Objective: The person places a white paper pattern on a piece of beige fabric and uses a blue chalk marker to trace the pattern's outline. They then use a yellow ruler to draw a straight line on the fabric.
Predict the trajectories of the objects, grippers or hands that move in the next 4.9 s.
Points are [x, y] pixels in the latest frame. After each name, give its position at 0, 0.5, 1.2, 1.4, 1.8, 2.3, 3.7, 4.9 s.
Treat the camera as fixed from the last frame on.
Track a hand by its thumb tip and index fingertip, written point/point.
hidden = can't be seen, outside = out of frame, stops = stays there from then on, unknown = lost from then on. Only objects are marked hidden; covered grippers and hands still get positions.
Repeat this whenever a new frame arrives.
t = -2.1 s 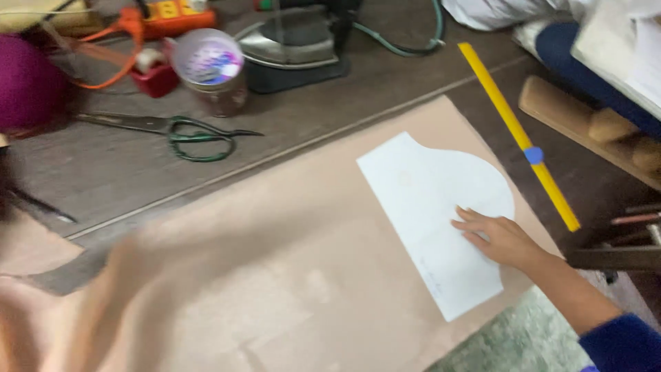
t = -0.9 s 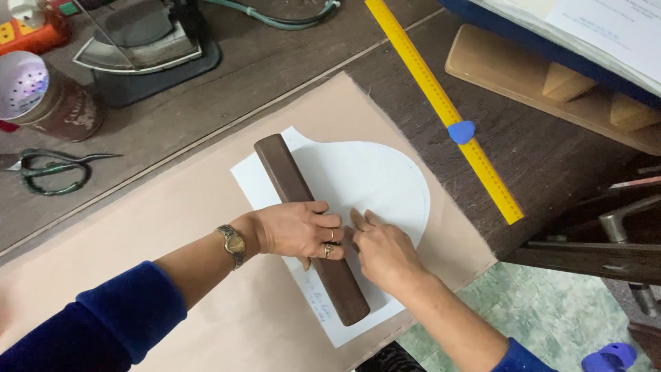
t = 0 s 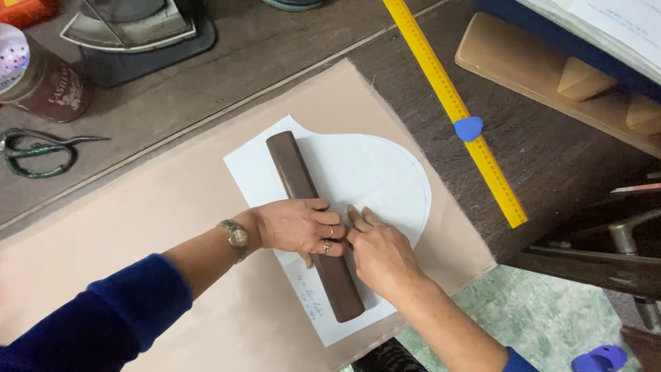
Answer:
white paper sleeve pattern: [336, 215] [336, 215] [348, 214] [347, 213] [334, 220] [325, 224] [326, 218] [342, 211]
blue tailor's chalk: [469, 128] [469, 128] [469, 128] [469, 128] [469, 128] [469, 128] [469, 128] [476, 144]
left hand: [307, 273]/[340, 245] [276, 267]/[271, 247] [295, 294]/[289, 259] [297, 289]/[292, 256] [296, 291]/[292, 256] [291, 284]/[293, 252] [281, 279]/[286, 250] [246, 210]/[250, 173]
right hand: [359, 245]/[352, 237] [361, 253]/[338, 235] [352, 251]/[339, 235] [355, 251]/[340, 236] [350, 248]/[342, 229] [388, 205]/[390, 176] [391, 198]/[386, 179] [469, 139]/[488, 127]

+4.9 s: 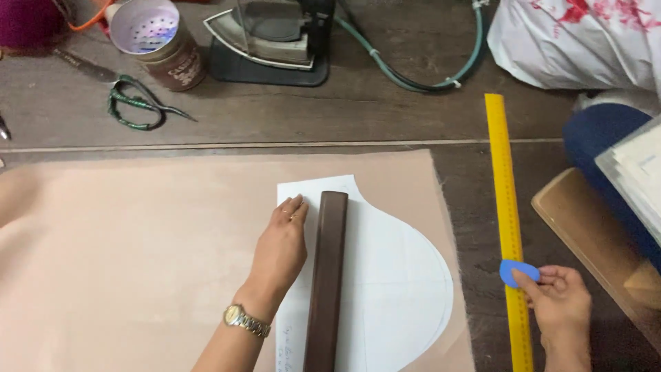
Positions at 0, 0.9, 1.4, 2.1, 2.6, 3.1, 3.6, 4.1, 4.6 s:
blue tailor's chalk: [518, 274] [365, 149] [349, 156] [347, 160] [348, 161] [352, 161] [363, 155] [310, 159] [281, 170]
left hand: [283, 234]/[303, 203] [382, 206]/[362, 184] [383, 205]/[362, 191] [381, 202]/[362, 192] [374, 202]/[363, 192] [373, 202]/[364, 192] [376, 202]/[363, 193] [303, 217]/[296, 196] [304, 222]/[294, 196]
right hand: [517, 273]/[542, 271] [370, 152]/[365, 141] [353, 156]/[347, 152] [350, 161]/[344, 157] [351, 162]/[343, 158] [356, 161]/[346, 158] [365, 156]/[357, 152] [311, 160]/[305, 153] [281, 172]/[277, 169]

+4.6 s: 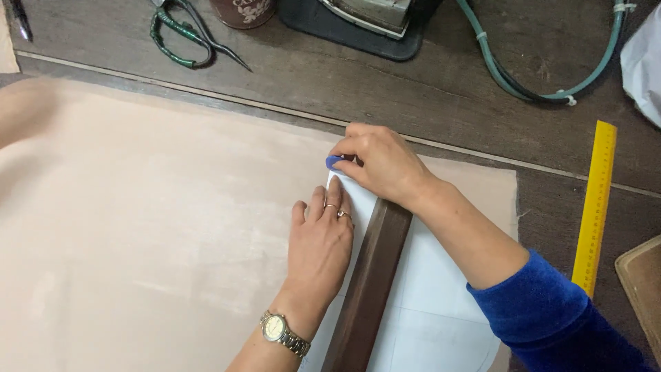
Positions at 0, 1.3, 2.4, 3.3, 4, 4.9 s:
blue tailor's chalk: [337, 162] [415, 158] [433, 170] [451, 177] [442, 183] [442, 178]
left hand: [346, 227]/[341, 194] [351, 223]/[343, 197] [410, 175]/[405, 172] stops
right hand: [338, 165]/[333, 160] [418, 160]/[415, 151] [437, 173]/[432, 167] [455, 177]/[460, 176] [445, 185]/[447, 171] [445, 180]/[446, 165]

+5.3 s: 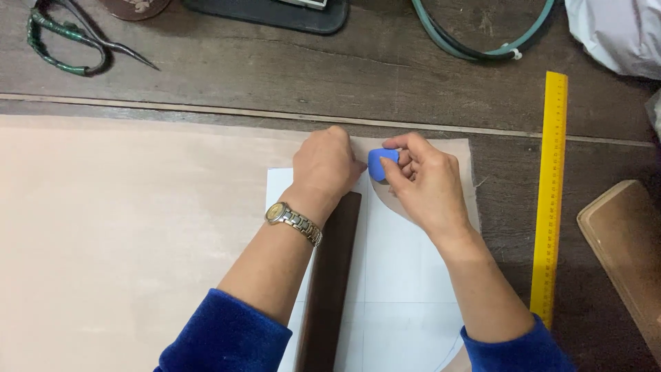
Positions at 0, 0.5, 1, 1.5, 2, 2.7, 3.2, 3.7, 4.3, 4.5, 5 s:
blue tailor's chalk: [383, 163] [385, 164] [382, 167] [381, 161] [381, 165] [380, 170] [394, 180] [409, 165] [389, 173] stops
left hand: [351, 162]/[347, 159] [350, 162]/[346, 158] [349, 160]/[344, 155] [349, 162]/[344, 155] [350, 162]/[347, 158] [351, 168]/[349, 163] [351, 169]/[349, 163] [372, 237]/[369, 206] [390, 249]/[369, 210] stops
right hand: [387, 164]/[386, 148] [390, 164]/[389, 149] [386, 166]/[385, 152] [386, 158]/[385, 146] [386, 164]/[387, 150] [386, 168]/[383, 153] [399, 179]/[399, 161] [408, 185]/[409, 156] [392, 176]/[394, 168] [390, 176]/[392, 171] [389, 174]/[389, 171]

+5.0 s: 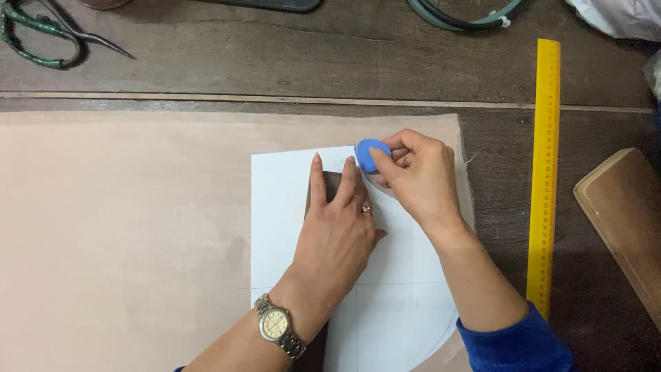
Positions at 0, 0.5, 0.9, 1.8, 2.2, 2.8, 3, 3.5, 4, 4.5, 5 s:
blue tailor's chalk: [373, 155] [372, 156] [371, 156] [376, 160] [374, 162] [387, 175] [381, 170] [378, 172] [381, 176] [399, 185] [386, 183]
left hand: [381, 237]/[361, 199] [381, 236]/[361, 199] [381, 236]/[361, 199] [380, 236]/[361, 199] [381, 238]/[360, 200] [387, 239]/[362, 202] [403, 252]/[380, 209] [404, 252]/[383, 207] [402, 253]/[387, 207] [400, 256]/[389, 206] [398, 255]/[391, 212]
right hand: [376, 157]/[377, 154] [374, 159]/[376, 154] [373, 158]/[375, 155] [380, 163]/[380, 160] [377, 164]/[377, 161] [392, 177]/[388, 170] [385, 172]/[384, 166] [381, 172]/[383, 172] [383, 177]/[386, 176] [398, 187]/[399, 184] [392, 183]/[387, 177]

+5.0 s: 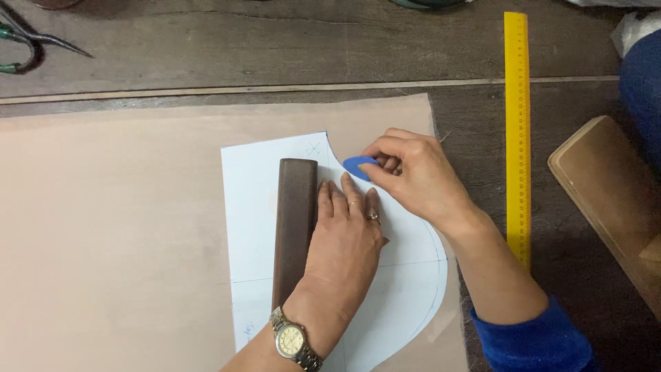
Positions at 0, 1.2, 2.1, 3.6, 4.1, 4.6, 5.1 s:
blue tailor's chalk: [360, 167] [363, 168] [387, 177] [401, 186] [409, 190] [428, 190] [418, 194]
left hand: [380, 239]/[370, 196] [379, 244]/[375, 199] [380, 245]/[377, 199] [391, 259]/[394, 207] [392, 258]/[395, 207] [400, 263]/[409, 226] [404, 263]/[418, 223]
right hand: [367, 167]/[361, 161] [369, 167]/[364, 160] [392, 179]/[388, 173] [410, 189]/[403, 181] [416, 190]/[410, 183] [428, 190]/[429, 187] [420, 194]/[420, 194]

